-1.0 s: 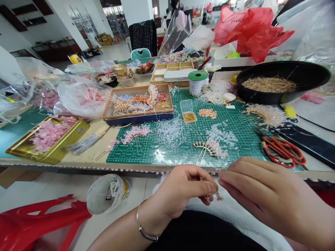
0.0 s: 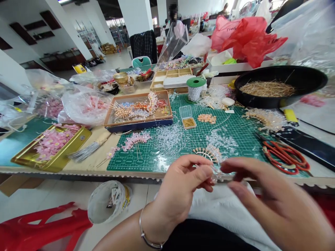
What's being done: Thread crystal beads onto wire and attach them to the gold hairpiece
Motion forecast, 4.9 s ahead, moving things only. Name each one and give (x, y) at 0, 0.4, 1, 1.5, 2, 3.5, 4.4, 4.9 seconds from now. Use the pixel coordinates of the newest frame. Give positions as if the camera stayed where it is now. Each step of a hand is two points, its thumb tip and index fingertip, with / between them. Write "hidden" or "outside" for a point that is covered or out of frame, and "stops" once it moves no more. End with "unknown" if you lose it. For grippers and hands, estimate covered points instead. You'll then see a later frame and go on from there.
crystal beaded wire sprig: (215, 174) (213, 175) (232, 195) (239, 206) (234, 190) (227, 186) (229, 190) (232, 208)
left hand: (214, 168)/(210, 165) (225, 185)/(215, 170) (219, 188)/(222, 199) (239, 217)/(232, 218) (241, 190)/(230, 196) (223, 191)/(220, 196) (229, 191)/(221, 200) (230, 204)/(223, 214)
right hand: (230, 186)/(224, 169) (221, 176)/(213, 173) (231, 184)/(231, 190) (238, 199)/(240, 205) (229, 176)/(231, 180) (234, 181)/(229, 187) (236, 197)/(224, 192) (226, 202)/(235, 215)

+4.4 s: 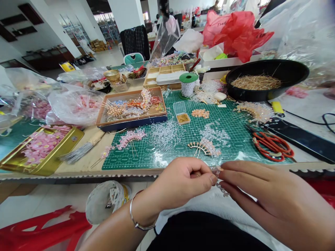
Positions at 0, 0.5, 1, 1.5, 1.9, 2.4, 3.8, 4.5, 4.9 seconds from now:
crystal beaded wire sprig: (219, 178) (222, 195) (219, 195) (215, 190) (211, 170) (212, 166) (210, 173) (210, 173) (207, 175)
left hand: (218, 179)/(211, 188) (220, 191)/(213, 201) (212, 194)/(218, 200) (220, 196)/(213, 196) (212, 168)/(207, 174) (209, 160)/(207, 169) (212, 172)/(205, 178) (213, 173)/(208, 180) (210, 171)/(203, 179)
right hand: (225, 185)/(215, 181) (216, 190)/(225, 201) (217, 193)/(219, 203) (219, 184)/(219, 193) (222, 182)/(215, 180) (221, 180)/(210, 166) (223, 177)/(213, 174) (220, 178)/(214, 176) (225, 185)/(205, 176)

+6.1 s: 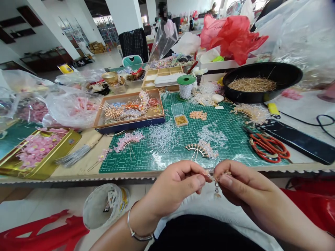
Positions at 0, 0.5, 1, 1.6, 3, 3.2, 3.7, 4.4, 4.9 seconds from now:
crystal beaded wire sprig: (216, 183) (218, 188) (217, 185) (211, 181) (218, 199) (219, 196) (217, 185) (122, 162) (126, 157)
left hand: (211, 179)/(206, 180) (214, 185)/(204, 187) (211, 196)/(211, 197) (208, 194)/(216, 191) (190, 176)/(184, 183) (192, 189)/(194, 176) (215, 190)/(221, 195) (129, 160)/(132, 164) (129, 159)/(130, 160)
right hand: (217, 174)/(212, 185) (218, 180)/(215, 191) (221, 180)/(216, 184) (215, 174)/(212, 183) (218, 191)/(225, 206) (216, 184)/(220, 197) (225, 178)/(210, 159) (200, 174)/(202, 184) (167, 147)/(166, 144)

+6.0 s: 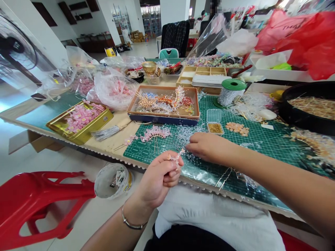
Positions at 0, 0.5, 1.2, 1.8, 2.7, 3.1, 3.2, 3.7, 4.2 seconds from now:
crystal beaded wire sprig: (177, 159) (174, 155) (186, 123) (231, 172) (232, 184) (239, 188) (238, 188) (230, 182) (226, 180)
left hand: (180, 165)/(180, 165) (182, 162)/(181, 160) (205, 129)/(215, 129) (247, 180)/(248, 201) (252, 193)/(247, 212) (263, 204)/(240, 223) (258, 201)/(245, 225) (264, 214)/(252, 222) (243, 194)/(250, 204)
right hand: (188, 154)/(186, 149) (213, 99)/(208, 103) (241, 114)/(228, 119) (268, 175)/(262, 185) (289, 202)/(269, 186) (260, 206)/(252, 210) (259, 203)/(255, 212) (263, 212)/(261, 224) (263, 212)/(266, 226)

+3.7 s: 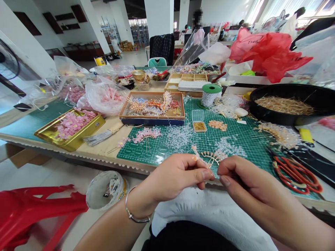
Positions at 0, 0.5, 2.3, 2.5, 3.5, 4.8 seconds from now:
crystal beaded wire sprig: (199, 159) (197, 159) (206, 164) (206, 164) (210, 164) (213, 170)
left hand: (216, 174)/(211, 182) (205, 164)/(211, 172) (218, 174)/(211, 176) (221, 175)/(212, 179) (215, 168)/(210, 169) (218, 174)/(220, 177)
right hand: (220, 176)/(219, 185) (221, 176)/(223, 186) (237, 188)/(227, 174) (224, 188)/(215, 182) (226, 175)/(226, 184) (219, 171)/(224, 183)

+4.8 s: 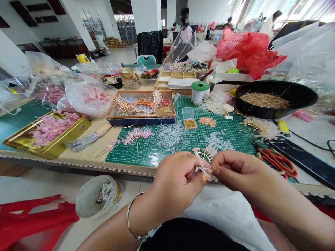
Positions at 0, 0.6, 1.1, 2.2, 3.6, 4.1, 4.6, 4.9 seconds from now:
crystal beaded wire sprig: (203, 168) (190, 157) (194, 159) (197, 172) (203, 180) (209, 176) (214, 177) (219, 169)
left hand: (207, 171)/(210, 174) (201, 163)/(199, 173) (198, 167)/(196, 179) (195, 169)/(205, 174) (199, 176)/(209, 160) (208, 172)/(205, 174) (200, 161)/(201, 166) (208, 169)/(202, 170)
right hand: (209, 168)/(214, 179) (228, 150)/(217, 168) (213, 166)/(206, 171) (250, 144)/(248, 156) (204, 167)/(208, 178) (212, 166)/(218, 176) (215, 169)/(220, 180) (222, 159)/(228, 174)

